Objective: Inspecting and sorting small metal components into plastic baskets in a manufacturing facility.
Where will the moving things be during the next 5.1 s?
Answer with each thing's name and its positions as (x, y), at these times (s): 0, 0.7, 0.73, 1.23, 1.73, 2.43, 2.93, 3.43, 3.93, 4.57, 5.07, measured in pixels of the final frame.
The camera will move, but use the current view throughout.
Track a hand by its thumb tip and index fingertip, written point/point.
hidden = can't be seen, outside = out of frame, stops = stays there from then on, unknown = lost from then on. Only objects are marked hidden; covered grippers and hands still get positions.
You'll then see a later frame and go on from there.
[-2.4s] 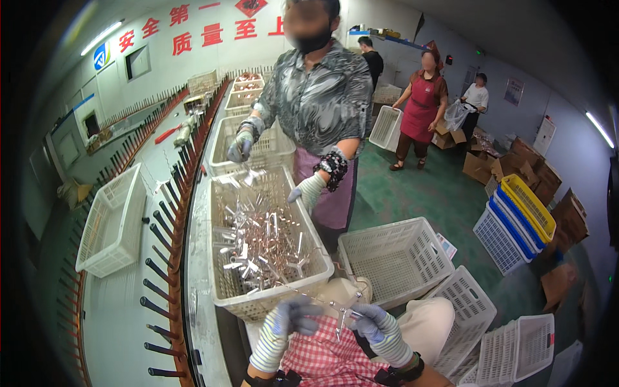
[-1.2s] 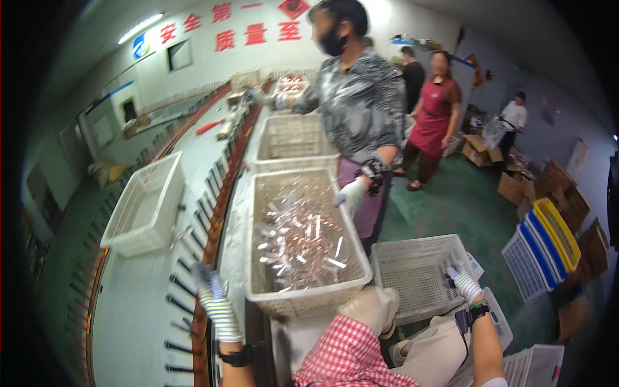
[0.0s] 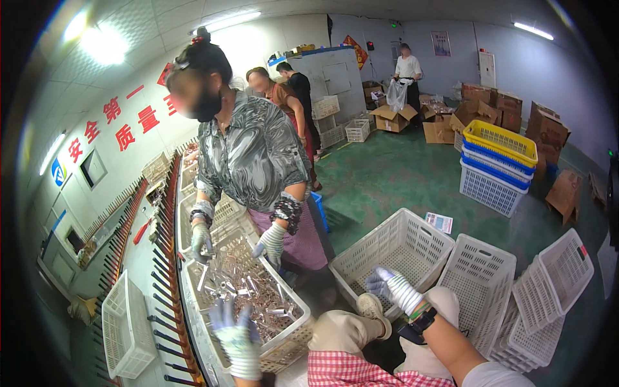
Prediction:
bunch of metal eyeglass frames: hidden hidden hidden hidden hidden hidden (137, 303) (137, 303) (153, 349) (145, 336) (139, 325)
left hand: (244, 324)/(250, 307) (361, 349)/(362, 339) (361, 349)/(363, 339) (362, 347)/(363, 340) (359, 348)/(361, 339) (347, 364)/(351, 357) (321, 365)/(326, 359) (189, 352)/(177, 347) (156, 340)/(153, 340) (148, 326)/(149, 328) (147, 312)/(146, 310)
right hand: (380, 269)/(373, 270) (370, 279)/(362, 281) (370, 279)/(362, 281) (369, 279)/(362, 281) (367, 280)/(360, 283) (343, 299)/(338, 298) (333, 306)/(328, 303) (337, 309)/(331, 305) (358, 298)/(357, 293) (349, 303)/(344, 299) (349, 302)/(344, 298)

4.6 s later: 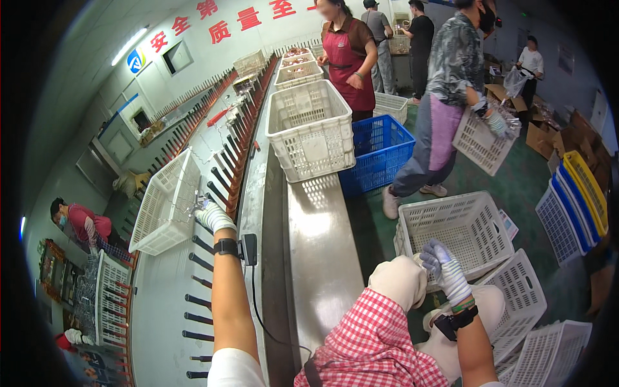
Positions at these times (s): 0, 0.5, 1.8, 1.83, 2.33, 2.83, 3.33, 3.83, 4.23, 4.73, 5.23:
large white plastic basket: (310, 130) (310, 130) (323, 159) (323, 160) (328, 191) stops
bunch of metal eyeglass frames: (195, 204) (194, 189) (321, 182) stops
bunch of metal eyeglass frames: hidden hidden hidden hidden hidden (187, 252) (185, 230) (179, 243) (212, 210) (188, 233) (192, 206)
left hand: (202, 197)/(203, 199) (208, 181)/(208, 180) (294, 186)/(288, 183) (293, 190)/(287, 187) (298, 249)/(289, 232) (201, 253)/(185, 254) (191, 228)/(184, 223) (186, 236)/(186, 233) (220, 215)/(227, 222) (193, 222)/(191, 223) (203, 204)/(207, 206)
right hand: (440, 248)/(433, 242) (442, 246)/(434, 241) (439, 247)/(431, 243) (439, 246)/(431, 242) (441, 244)/(431, 241) (444, 241)/(434, 237) (440, 243)/(431, 239) (454, 237)/(444, 233) (477, 221)/(470, 222) (474, 220)/(466, 220) (472, 219)/(463, 220)

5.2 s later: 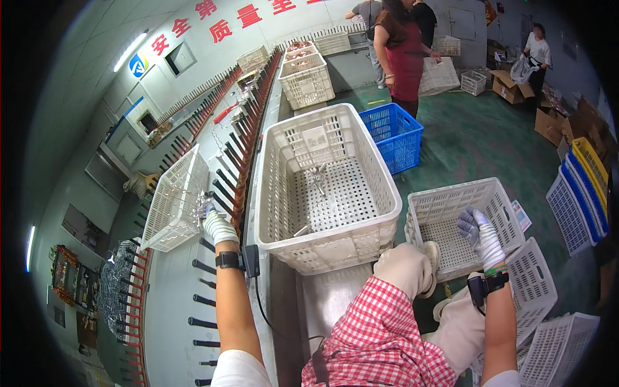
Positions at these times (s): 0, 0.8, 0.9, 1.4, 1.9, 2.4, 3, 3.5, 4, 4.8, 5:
bunch of metal eyeglass frames: (199, 206) (349, 207) stops
small bunch of metal eyeglass frames: hidden hidden hidden (204, 222) hidden hidden (285, 173) hidden hidden hidden hidden
bunch of metal eyeglass frames: hidden hidden hidden hidden hidden hidden hidden hidden (178, 268) (198, 221) (198, 212)
left hand: (210, 203)/(215, 205) (287, 221)/(279, 208) (278, 215)/(270, 202) (214, 221)/(198, 218) (216, 211)/(210, 209) (204, 221)/(200, 220) (268, 196)/(265, 188) (248, 258)/(222, 255) (184, 258)/(182, 256) (201, 213)/(202, 210) (209, 211)/(206, 211)

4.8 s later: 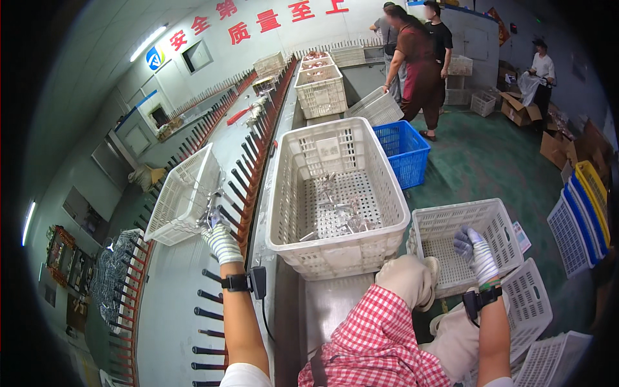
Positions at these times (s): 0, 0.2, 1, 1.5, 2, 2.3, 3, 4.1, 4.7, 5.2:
bunch of metal eyeglass frames: (208, 219) (208, 209) (214, 198) (336, 218) (336, 218) (336, 218) hidden hidden hidden hidden
bunch of metal eyeglass frames: hidden hidden hidden hidden hidden hidden hidden hidden (205, 220) (212, 194)
left hand: (211, 211)/(212, 209) (217, 210)/(215, 209) (216, 196)/(222, 191) (310, 220)/(307, 217) (310, 220)/(306, 217) (288, 218)/(267, 202) (201, 225)/(189, 221) (317, 227)/(314, 225) (226, 220)/(210, 215) (223, 195)/(219, 192)

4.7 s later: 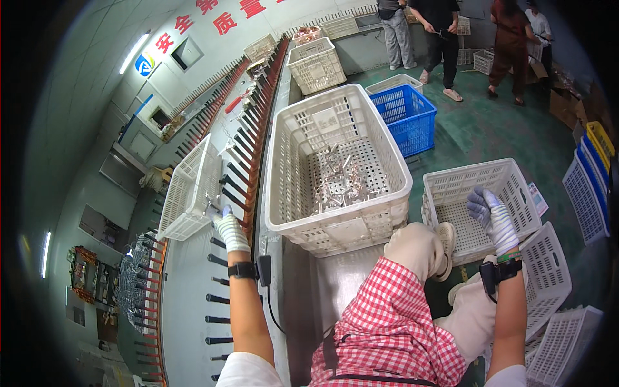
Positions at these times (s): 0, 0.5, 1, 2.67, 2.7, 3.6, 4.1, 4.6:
bunch of metal eyeglass frames: (214, 206) (218, 180) (218, 183) (351, 168) (351, 168) hidden hidden hidden
bunch of metal eyeglass frames: hidden hidden hidden hidden hidden (212, 235) (224, 216) (213, 236)
left hand: (236, 203)/(220, 201) (230, 179)/(226, 177) (231, 174)/(231, 173) (282, 181)/(275, 173) (285, 187)/(278, 176) (220, 232)/(211, 234) (232, 212)/(229, 208) (217, 229)/(215, 230)

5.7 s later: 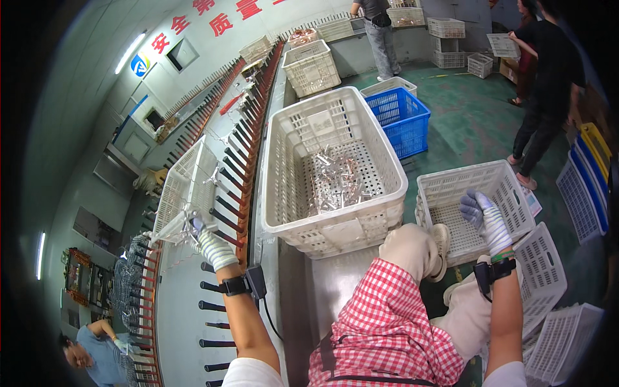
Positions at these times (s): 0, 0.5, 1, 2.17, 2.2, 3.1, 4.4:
bunch of metal eyeglass frames: (189, 227) (212, 209) (230, 154) (325, 174) stops
bunch of metal eyeglass frames: hidden hidden hidden (195, 262) (193, 263) (185, 252) (201, 219)
left hand: (195, 215)/(195, 215) (218, 202)/(218, 202) (240, 151)/(239, 146) (203, 250)/(197, 253) (199, 252)/(195, 254) (192, 241)/(189, 239) (210, 214)/(205, 211)

